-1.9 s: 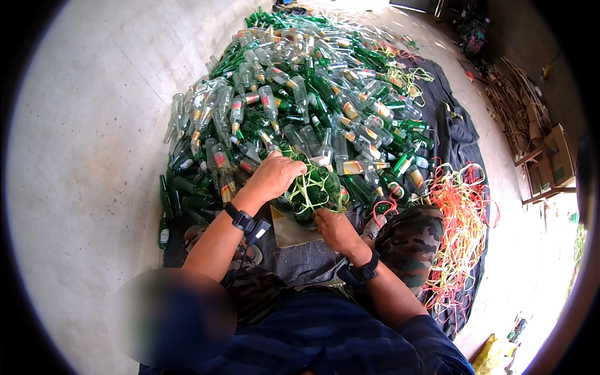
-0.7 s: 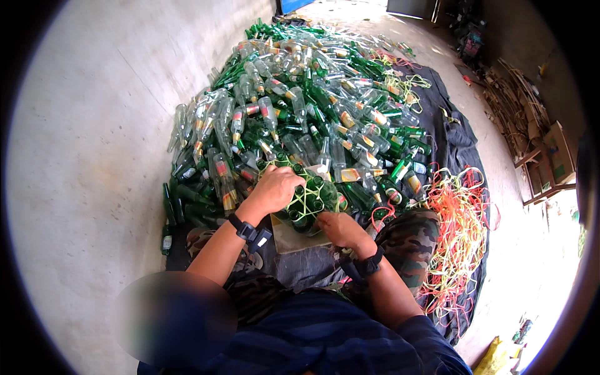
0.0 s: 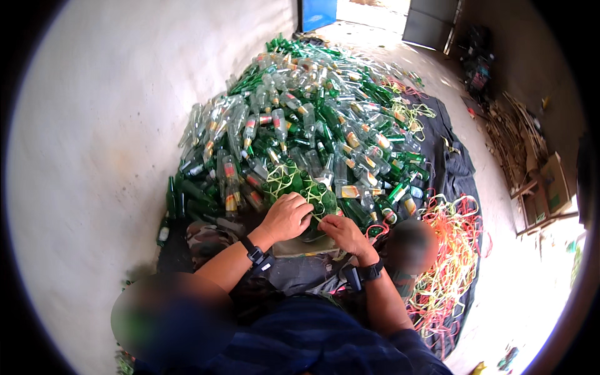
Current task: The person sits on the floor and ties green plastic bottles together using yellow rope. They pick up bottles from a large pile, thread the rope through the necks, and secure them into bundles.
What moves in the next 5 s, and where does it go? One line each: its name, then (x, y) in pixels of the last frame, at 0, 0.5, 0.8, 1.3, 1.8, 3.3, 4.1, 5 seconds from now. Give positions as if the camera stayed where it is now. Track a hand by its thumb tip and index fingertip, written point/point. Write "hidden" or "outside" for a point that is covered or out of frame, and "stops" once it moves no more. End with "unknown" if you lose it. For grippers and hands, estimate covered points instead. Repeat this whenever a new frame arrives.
left hand: (309, 215)/(311, 208) (317, 219)/(315, 217) (316, 218)/(314, 216) (318, 218)/(314, 216) (321, 217)/(314, 219) (315, 202)/(314, 201) (316, 203)/(316, 201) (313, 207)/(315, 201)
right hand: (324, 225)/(323, 228) (325, 217)/(325, 222) (328, 208)/(328, 222) (327, 210)/(331, 221) (330, 198)/(326, 204) (338, 201)/(339, 201) (328, 203)/(326, 203) (326, 205)/(327, 198)

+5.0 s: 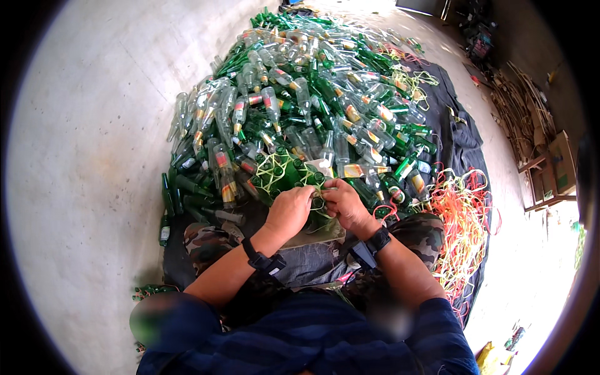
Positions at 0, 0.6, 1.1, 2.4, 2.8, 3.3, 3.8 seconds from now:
left hand: (309, 199)/(311, 191) (311, 192)/(312, 188) (312, 190)/(312, 186) (322, 212)/(317, 194) (322, 212)/(315, 196) (320, 211)/(312, 199) (291, 197)/(282, 163)
right hand: (324, 194)/(325, 185) (330, 192)/(326, 188) (318, 192)/(315, 190) (337, 178)/(332, 182) (329, 189)/(325, 189) stops

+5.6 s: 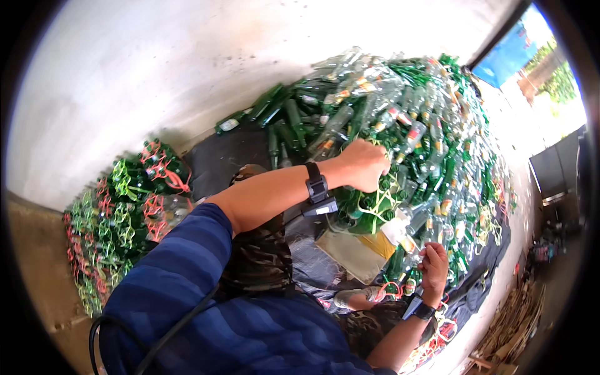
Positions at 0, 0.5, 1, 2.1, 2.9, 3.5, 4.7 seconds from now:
bundle of green bottles tied with yellow-green rope: (366, 192) (284, 138) (229, 145) (192, 152) (191, 148) stops
left hand: (372, 178)/(380, 175) (283, 123)/(292, 120) (213, 130)/(226, 126) (178, 144)/(182, 145) (202, 150)/(193, 149) (192, 153)/(190, 152) (353, 115)/(353, 114)
right hand: (429, 245)/(427, 243) (420, 238)/(418, 238) (415, 236)/(413, 236) (399, 223)/(397, 223) (405, 231)/(403, 231) (410, 246)/(408, 246) (402, 250)/(403, 248)

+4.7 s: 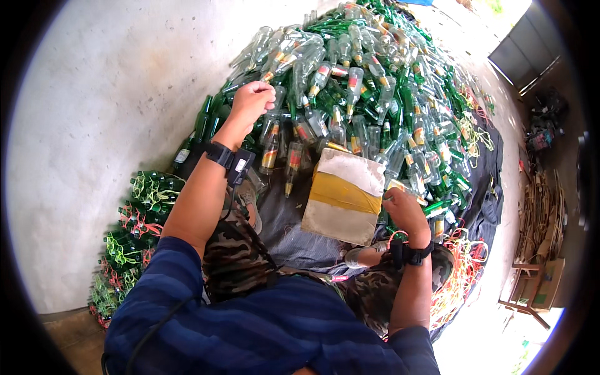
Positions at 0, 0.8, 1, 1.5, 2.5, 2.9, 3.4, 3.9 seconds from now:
green bottle: (225, 155) (225, 155) (225, 155) (225, 155) (225, 155) (229, 158) (217, 158) (192, 143)
left hand: (275, 91)/(276, 91) (305, 156)/(306, 153) (303, 181)/(307, 173) (264, 109)/(264, 104) (231, 176)/(231, 177) (244, 177)/(241, 182) (218, 174)/(217, 182) (184, 155)/(179, 168)
right hand: (387, 200)/(388, 197) (393, 203)/(395, 199) (393, 206)/(395, 200) (387, 203)/(390, 198) (368, 204)/(368, 198) (360, 197)/(361, 193) (363, 197)/(364, 192) (381, 202)/(381, 197)

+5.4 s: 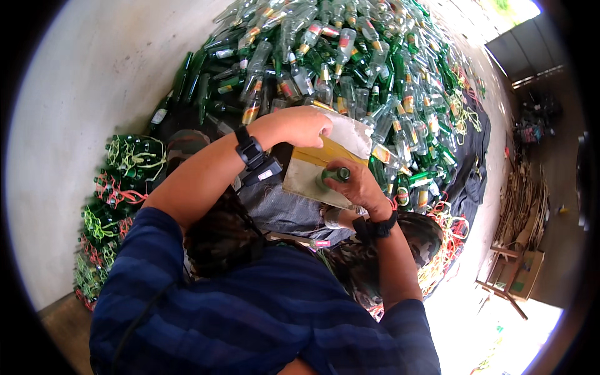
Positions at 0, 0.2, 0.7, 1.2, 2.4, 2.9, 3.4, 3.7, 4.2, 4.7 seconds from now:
clear unlabeled bottle: (223, 127) (223, 127) (223, 127) (223, 127) (223, 127) (223, 144) (235, 154) (258, 164) (242, 174) (242, 174)
left hand: (319, 144)/(325, 133) (315, 143)/(320, 133) (309, 144)/(311, 134) (301, 155)/(302, 153) (259, 161)/(258, 160) (232, 146)/(229, 137) (254, 161)/(246, 152) (266, 185)/(268, 173) (260, 128)/(260, 121) (202, 78)/(202, 78)
right hand: (329, 182)/(332, 171) (330, 188)/(333, 174) (331, 192)/(332, 178) (331, 196)/(332, 177) (369, 178)/(370, 162) (372, 166)/(374, 152) (373, 168)/(374, 155) (373, 172)/(375, 159) (374, 161)/(375, 148) (376, 162)/(378, 150)

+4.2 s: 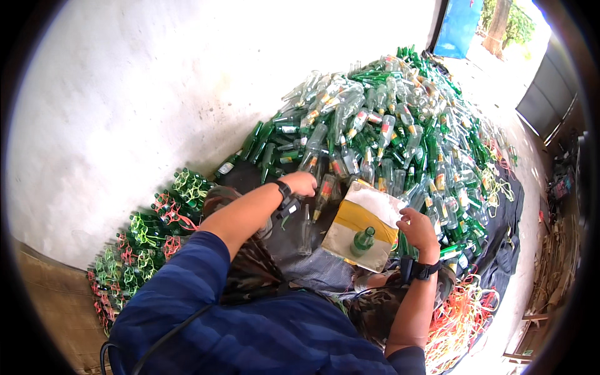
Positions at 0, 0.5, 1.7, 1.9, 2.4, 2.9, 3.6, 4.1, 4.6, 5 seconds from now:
green bottle: (267, 159) hidden (266, 161) (262, 161) (256, 148) (348, 185) (376, 213) (377, 221) stops
left hand: (312, 194)/(313, 189) (271, 145)/(271, 145) (266, 184)/(263, 186) (267, 181)/(264, 186) (257, 152)/(255, 161) (349, 170)/(339, 167) (387, 218)/(379, 208) (371, 228)/(381, 217) (355, 223)/(366, 216) (340, 220)/(346, 216)
right hand: (399, 224)/(402, 213) (402, 225)/(404, 216) (403, 225)/(406, 215) (403, 225)/(406, 216) (404, 220)/(406, 212) (397, 225)/(399, 218) (392, 233)/(394, 221) stops

